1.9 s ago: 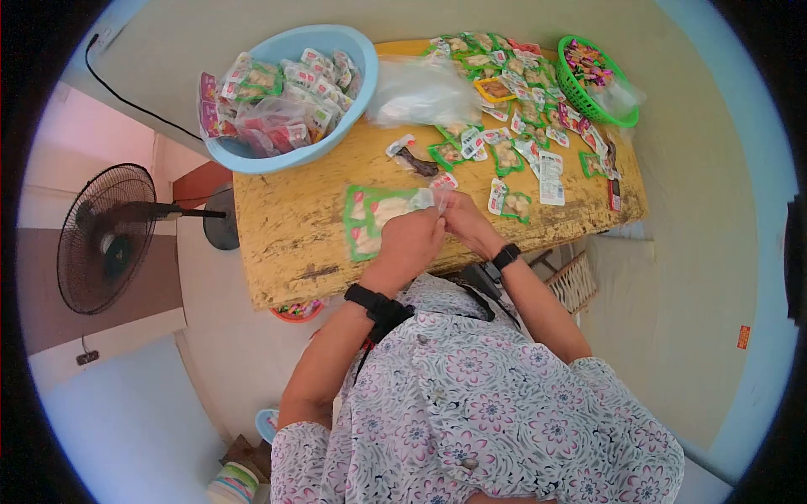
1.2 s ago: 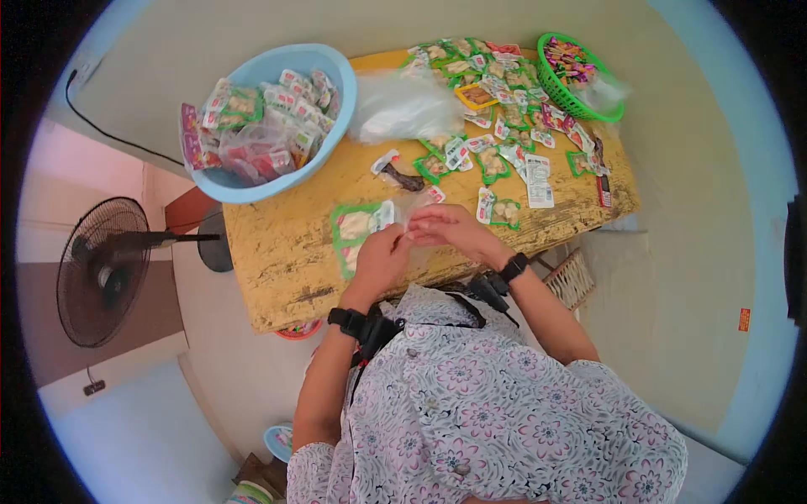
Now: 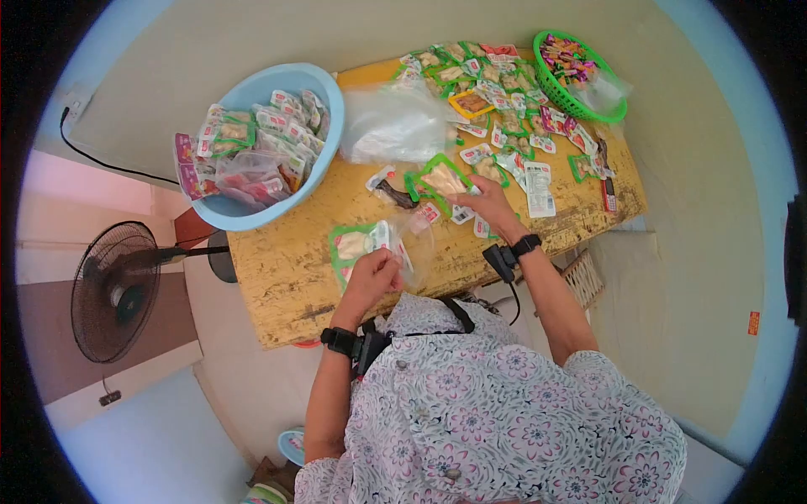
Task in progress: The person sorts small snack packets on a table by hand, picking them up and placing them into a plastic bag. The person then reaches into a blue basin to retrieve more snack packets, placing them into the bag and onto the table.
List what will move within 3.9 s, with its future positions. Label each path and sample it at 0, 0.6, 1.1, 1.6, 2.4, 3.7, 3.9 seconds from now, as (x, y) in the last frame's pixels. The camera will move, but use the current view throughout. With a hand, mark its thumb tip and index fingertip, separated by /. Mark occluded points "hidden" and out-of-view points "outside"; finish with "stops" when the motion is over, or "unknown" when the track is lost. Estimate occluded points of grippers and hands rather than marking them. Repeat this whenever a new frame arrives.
clear plastic bag of green snack packets: (378, 253) (372, 255) (371, 255) (371, 256) (368, 262) (386, 267) (393, 265)
green and white snack packet: (446, 180) (419, 269) (430, 275) (445, 252) hidden hidden hidden
left hand: (398, 259)/(398, 271) (396, 254)/(403, 256) (404, 262)/(405, 260) (401, 264)/(394, 269) (420, 272)/(410, 271) (371, 262)/(376, 222) (378, 264)/(384, 220)
right hand: (453, 199)/(455, 184) (450, 270)/(436, 258) (451, 266)/(444, 256) (459, 254)/(456, 243) (407, 265)/(397, 264) (435, 298)/(446, 246) (424, 285)/(436, 239)

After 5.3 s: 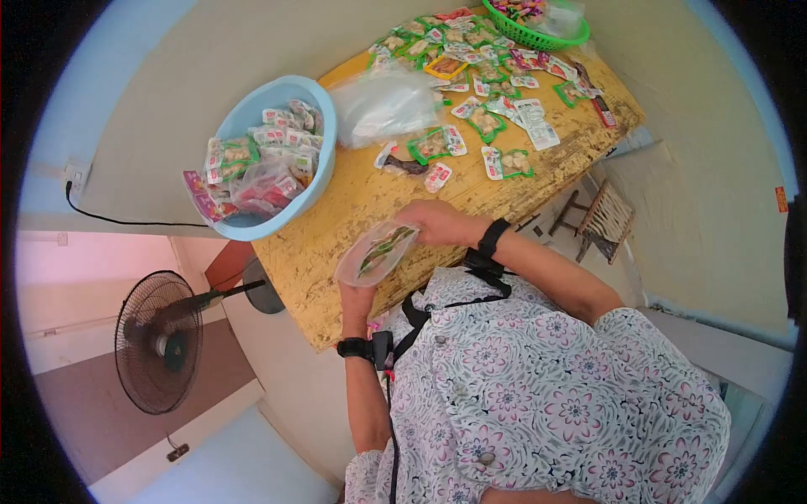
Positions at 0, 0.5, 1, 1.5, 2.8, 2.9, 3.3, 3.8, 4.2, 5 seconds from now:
clear plastic bag of green snack packets: (378, 253) (383, 253) (386, 238) (389, 235) (386, 235) (386, 235) (384, 235) (397, 236) (397, 231) (396, 227)
left hand: (385, 266)/(368, 240) (382, 266)/(369, 243) (359, 259)/(353, 248) (346, 252)/(342, 252) (342, 250)/(337, 248) (346, 249)/(342, 246) (338, 253)/(336, 253) (390, 220)/(378, 210) (372, 225)/(363, 224) (362, 233)/(354, 229)
right hand: (412, 244)/(393, 225) (414, 233)/(397, 220) (409, 216)/(401, 208) (400, 201)/(396, 197) (398, 201)/(396, 200) (396, 203)/(394, 201) (403, 200)/(402, 201) (399, 205)/(398, 202) (407, 197)/(406, 194) (412, 193)/(410, 189)

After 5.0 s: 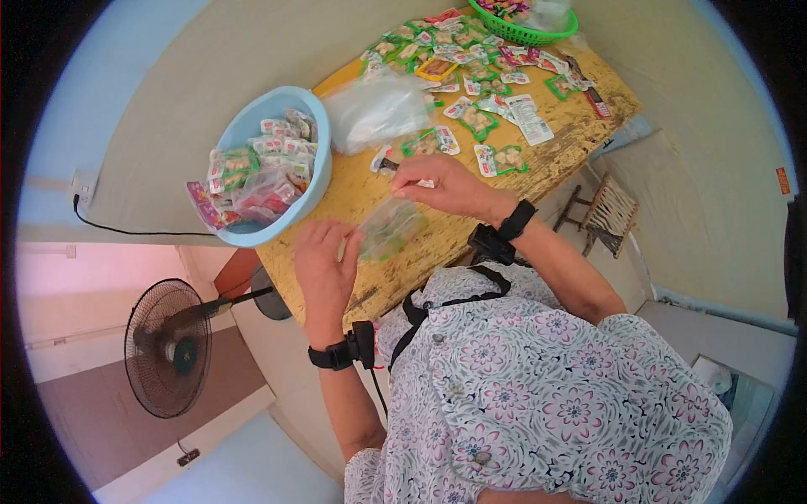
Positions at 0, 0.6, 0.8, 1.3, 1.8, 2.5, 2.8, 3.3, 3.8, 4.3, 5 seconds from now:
clear plastic bag of green snack packets: (388, 228) (381, 244) (392, 234) (393, 234) (387, 236) (389, 249) (391, 236) (391, 234) (385, 239) (380, 238) (381, 225)
left hand: (355, 236)/(346, 232) (361, 236)/(356, 236) (366, 236)/(361, 236) (360, 242)/(355, 242) (336, 265)/(325, 262) (366, 241)/(362, 239) (360, 243)/(357, 241) (363, 245)/(358, 242) (358, 265)/(334, 226) (354, 256)/(357, 244) (359, 243)/(327, 223)
right hand: (402, 193)/(401, 190) (375, 225)/(378, 220) (395, 209)/(397, 201) (421, 196)/(421, 188) (425, 194)/(426, 189) (384, 235)/(379, 226) (416, 200)/(416, 192) (410, 220)/(396, 208) (414, 215)/(407, 213) (410, 211)/(402, 212) (411, 209)/(428, 209)

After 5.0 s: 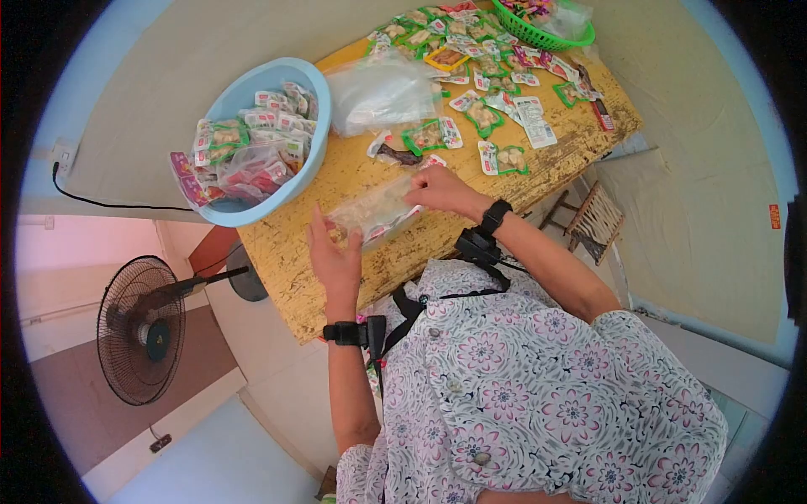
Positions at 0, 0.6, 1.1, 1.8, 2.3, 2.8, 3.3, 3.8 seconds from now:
clear plastic bag of green snack packets: (376, 212) (393, 222) (377, 231) (361, 79) (265, 58) (243, 90) stops
left hand: (354, 230)/(322, 206) (381, 252)/(371, 212) (370, 244)/(355, 209) (324, 266)/(327, 256) (313, 271)/(319, 258) (313, 268)/(320, 256) (316, 264)/(325, 254) (318, 258)/(324, 252)
right hand: (409, 199)/(427, 200) (405, 190)/(410, 174) (394, 218)/(391, 210) (374, 57)/(373, 67) (252, 39)/(260, 41) (222, 76)/(234, 74) (245, 63)/(246, 48) (424, 90)/(426, 84)

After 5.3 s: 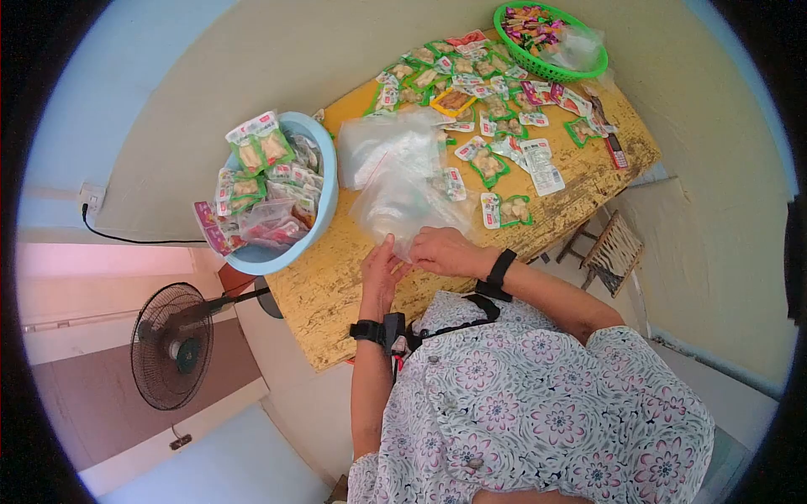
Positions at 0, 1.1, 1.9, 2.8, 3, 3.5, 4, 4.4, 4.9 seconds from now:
empty clear plastic bag: (398, 212) (348, 283) (350, 318) (355, 291) (346, 282) (366, 275) (369, 253) (382, 249) (377, 249)
empty clear plastic bag: (422, 202) (400, 229) stops
left hand: (391, 237)/(398, 238) (347, 313)/(355, 303) (331, 320)/(339, 318) (340, 297)/(330, 286) (361, 290)/(364, 286) (364, 287)/(363, 280) (388, 277)/(383, 270) (372, 272)/(376, 268) (364, 279)/(373, 276)
right hand: (419, 268)/(422, 261) (417, 128)/(417, 131) (361, 256)/(354, 250) (380, 282)/(385, 279) (374, 286)/(381, 281) (381, 273)/(383, 275) (384, 271)/(386, 272) (383, 273)/(387, 269) (381, 276)/(381, 265)

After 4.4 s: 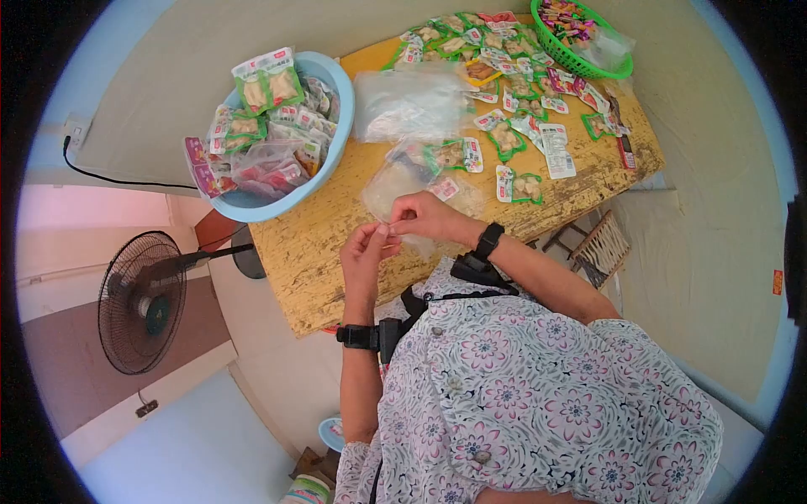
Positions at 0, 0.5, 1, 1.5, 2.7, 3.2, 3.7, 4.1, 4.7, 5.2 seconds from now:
empty clear plastic bag: (395, 205) (391, 204) (380, 207) (369, 217) (374, 252) stops
empty clear plastic bag: (431, 179) (431, 179) (431, 179) (431, 179) (417, 195) (420, 183) (398, 93) (411, 102) stops
left hand: (382, 228)/(386, 225) (374, 234)/(383, 233) (364, 233)/(366, 238) (340, 250)/(344, 253) (361, 242)/(363, 247) (363, 241)/(365, 248) (364, 252)/(365, 251) stops
right hand: (393, 231)/(397, 228) (391, 234)/(391, 222) (385, 239)/(384, 225) (376, 232)/(380, 227) (418, 210)/(416, 191) (422, 166)/(421, 168) (393, 64)/(392, 63) (361, 101)/(353, 94) (498, 100)/(497, 109) (496, 103)/(499, 106)

